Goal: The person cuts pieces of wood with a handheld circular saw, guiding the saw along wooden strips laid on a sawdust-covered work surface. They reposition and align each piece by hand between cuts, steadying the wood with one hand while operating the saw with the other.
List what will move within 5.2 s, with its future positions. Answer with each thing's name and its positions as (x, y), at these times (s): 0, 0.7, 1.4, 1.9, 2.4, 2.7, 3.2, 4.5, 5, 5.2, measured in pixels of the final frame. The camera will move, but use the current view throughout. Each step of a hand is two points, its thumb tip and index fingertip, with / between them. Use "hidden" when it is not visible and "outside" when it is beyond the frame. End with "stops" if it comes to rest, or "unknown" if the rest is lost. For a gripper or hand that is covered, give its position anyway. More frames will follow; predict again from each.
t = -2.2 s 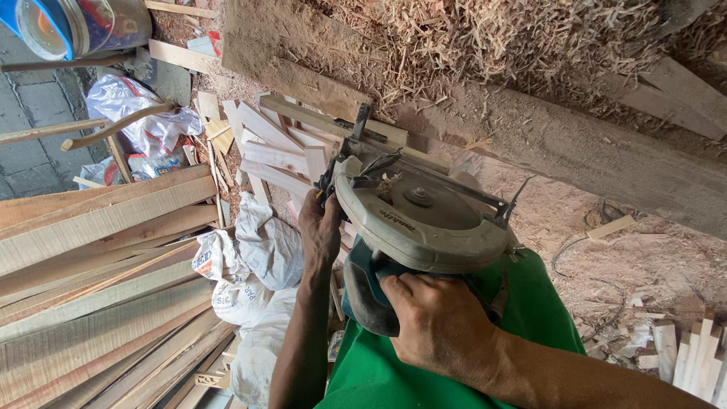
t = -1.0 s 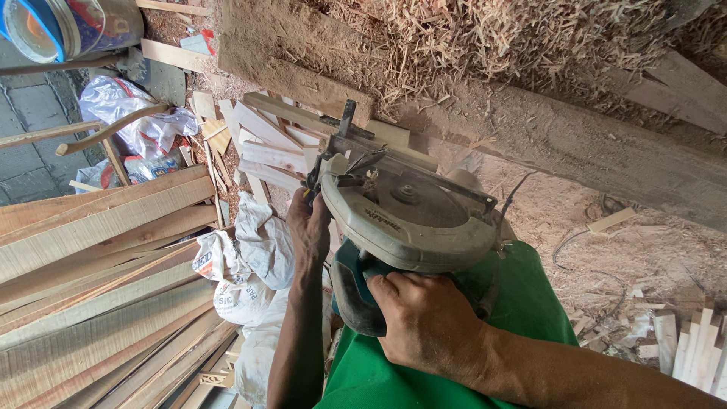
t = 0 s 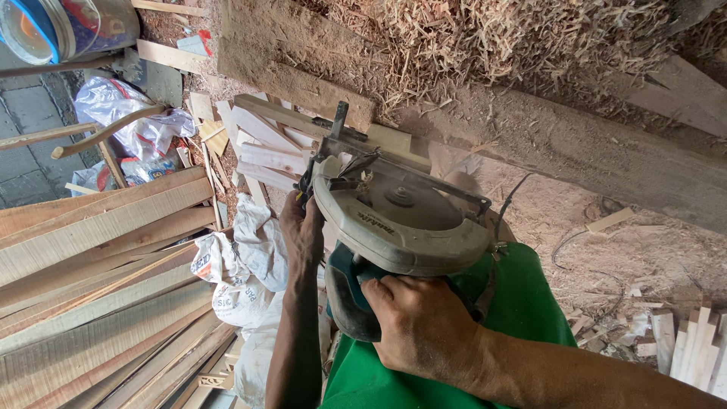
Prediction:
Makita circular saw with guide fence: (393, 232) (387, 231) (377, 223) (361, 213) (289, 189) (295, 237) (445, 216) (376, 224) (362, 226) (361, 224)
left hand: (315, 196)/(319, 197) (309, 194)/(313, 192) (299, 189)/(304, 190) (285, 182)/(290, 183) (209, 173)/(216, 165) (206, 236)/(201, 224) (364, 179)/(364, 174) (303, 194)/(304, 187) (293, 201)/(292, 191) (291, 197)/(291, 189)
right hand: (387, 325)/(372, 287) (380, 328)/(367, 286) (372, 317)/(360, 287) (355, 302)/(344, 278) (298, 278)/(288, 258) (332, 330)/(303, 293) (449, 309)/(442, 266) (382, 306)/(377, 289) (366, 306)/(364, 290) (363, 307)/(362, 287)

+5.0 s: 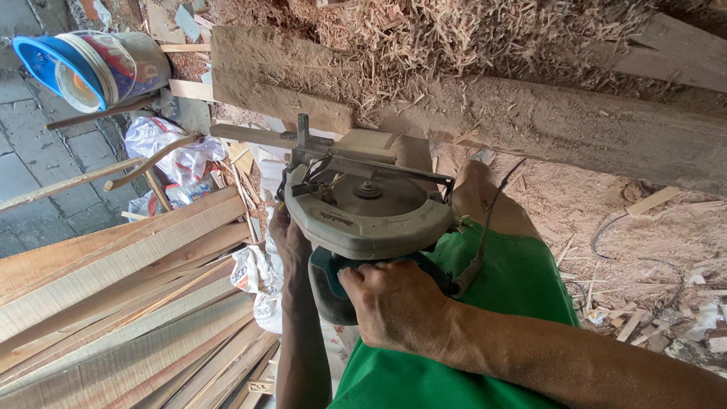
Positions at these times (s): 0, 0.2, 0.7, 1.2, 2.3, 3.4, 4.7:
Makita circular saw with guide fence: (363, 226) (363, 225) (357, 224) (347, 220) (463, 190) (617, 214) (441, 208)
pale wooden board with slotted end: (367, 141) (367, 141) (367, 141) (367, 141) (367, 141) (393, 158) (365, 143)
left hand: (302, 208)/(301, 200) (299, 205)/(300, 197) (291, 204)/(294, 196) (287, 201)/(289, 193) (327, 156)/(336, 142) (363, 153)/(384, 144) (353, 183)/(357, 176)
right hand: (363, 303)/(360, 287) (360, 303)/(358, 285) (359, 304)/(351, 280) (340, 295)/(338, 280) (474, 266)/(471, 227) (589, 274)/(607, 250) (446, 295)/(434, 251)

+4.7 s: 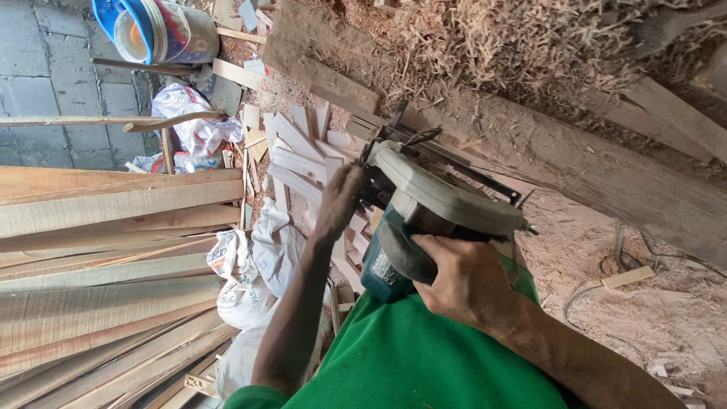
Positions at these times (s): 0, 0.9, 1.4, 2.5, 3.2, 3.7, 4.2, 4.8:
Makita circular saw with guide fence: (432, 210) (410, 221) (394, 226) (385, 226) (378, 223) (374, 223) (371, 221) (367, 218)
left hand: (357, 173)/(362, 171) (343, 187)/(346, 188) (329, 189)/(334, 188) (321, 187)/(326, 185) (316, 187)/(321, 187) (312, 186)/(315, 185) (309, 185)/(312, 184) (305, 182)/(309, 182)
right hand: (418, 282)/(417, 237) (383, 305)/(384, 264) (374, 296)/(370, 269) (359, 297)/(356, 261) (351, 297)/(350, 265) (346, 297)/(344, 264) (345, 294)/(342, 263) (338, 291)/(336, 260)

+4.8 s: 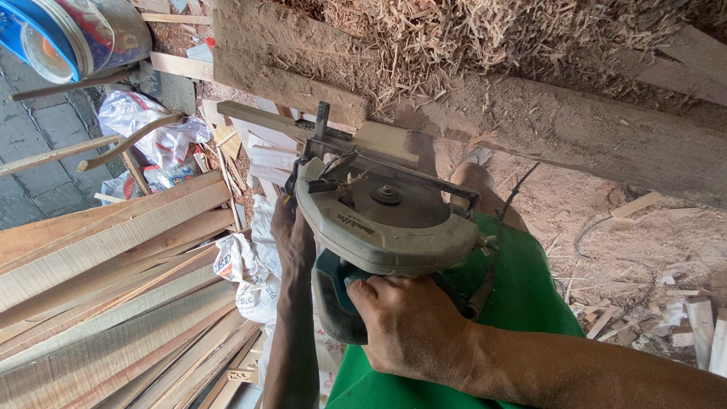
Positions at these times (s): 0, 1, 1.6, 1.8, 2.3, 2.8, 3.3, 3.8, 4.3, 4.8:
Makita circular saw with guide fence: (382, 233) (374, 230) (362, 225) (356, 221) (305, 194) (335, 239) (458, 203) (431, 211) (390, 225) (372, 227)
left hand: (303, 201)/(306, 197) (297, 198)/(300, 193) (286, 196)/(289, 193) (280, 193)/(284, 188) (237, 180)/(240, 169) (248, 234)/(244, 221) (378, 176)/(376, 171) (350, 189)/(350, 182) (314, 199)/(314, 190) (305, 208)/(301, 196)
right hand: (375, 330)/(365, 297) (364, 327)/(354, 287) (355, 323)/(345, 288) (350, 320)/(340, 286) (295, 279)/(292, 265) (370, 351)/(343, 306) (462, 296)/(454, 252) (426, 309)/(423, 272) (394, 307)/(393, 293) (376, 313)/(373, 291)

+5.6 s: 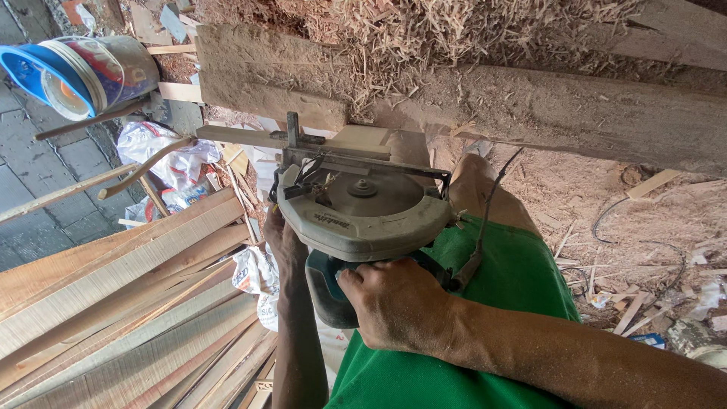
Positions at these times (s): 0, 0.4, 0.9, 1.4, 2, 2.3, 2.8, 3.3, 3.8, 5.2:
Makita circular saw with guide fence: (361, 223) (357, 221) (332, 214) (241, 197) (465, 194) (643, 148) (643, 159) (629, 167) (623, 163) (589, 178)
pale wooden board with slotted end: (361, 139) (361, 139) (361, 139) (361, 139) (361, 139) (385, 131) (422, 160) (418, 168) (416, 172) outside
left hand: (295, 210)/(296, 200) (292, 205)/(292, 197) (272, 200)/(272, 191) (188, 204)/(191, 196) (326, 146)/(322, 132) (419, 103)/(378, 107) (520, 195)/(446, 174) (523, 204)/(448, 182) (524, 206)/(455, 175) outside
right hand: (363, 306)/(354, 281) (358, 306)/(351, 280) (326, 296)/(325, 277) (249, 278)/(247, 263) (472, 275)/(469, 233) (622, 193)/(643, 162) (625, 209)/(639, 195) (611, 218)/(624, 209) (604, 210)/(619, 197) (554, 225)/(569, 201)

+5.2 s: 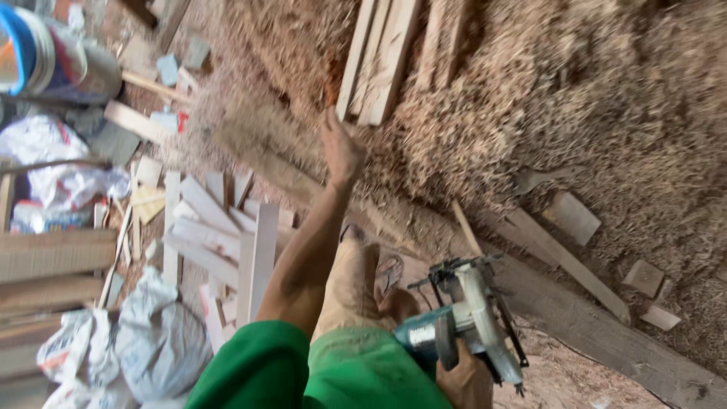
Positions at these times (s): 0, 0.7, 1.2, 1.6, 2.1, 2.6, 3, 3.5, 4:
Makita circular saw with guide fence: (468, 322) (456, 306) (467, 294) (472, 286) (474, 275) (472, 283) (470, 293) (467, 299) (464, 304)
plain pale wooden board: (357, 55) (290, 62) (196, 231) (272, 297) (320, 304) (263, 329) (279, 337) (342, 222) (338, 220)
left hand: (355, 131)/(331, 96) (237, 103)/(224, 109) (106, 265)/(53, 257) (269, 344)/(189, 327) (342, 341)/(287, 326) (248, 358)/(216, 336) (253, 347)/(253, 318) (340, 231)/(351, 221) (327, 222)/(339, 206)
right hand: (439, 355)/(452, 337) (427, 339)/(440, 311) (444, 327)/(457, 311) (455, 314)/(464, 300) (462, 304)/(469, 292) (457, 315)/(466, 300) (453, 325)/(462, 310) (448, 332)/(458, 317) (445, 338)/(454, 322)

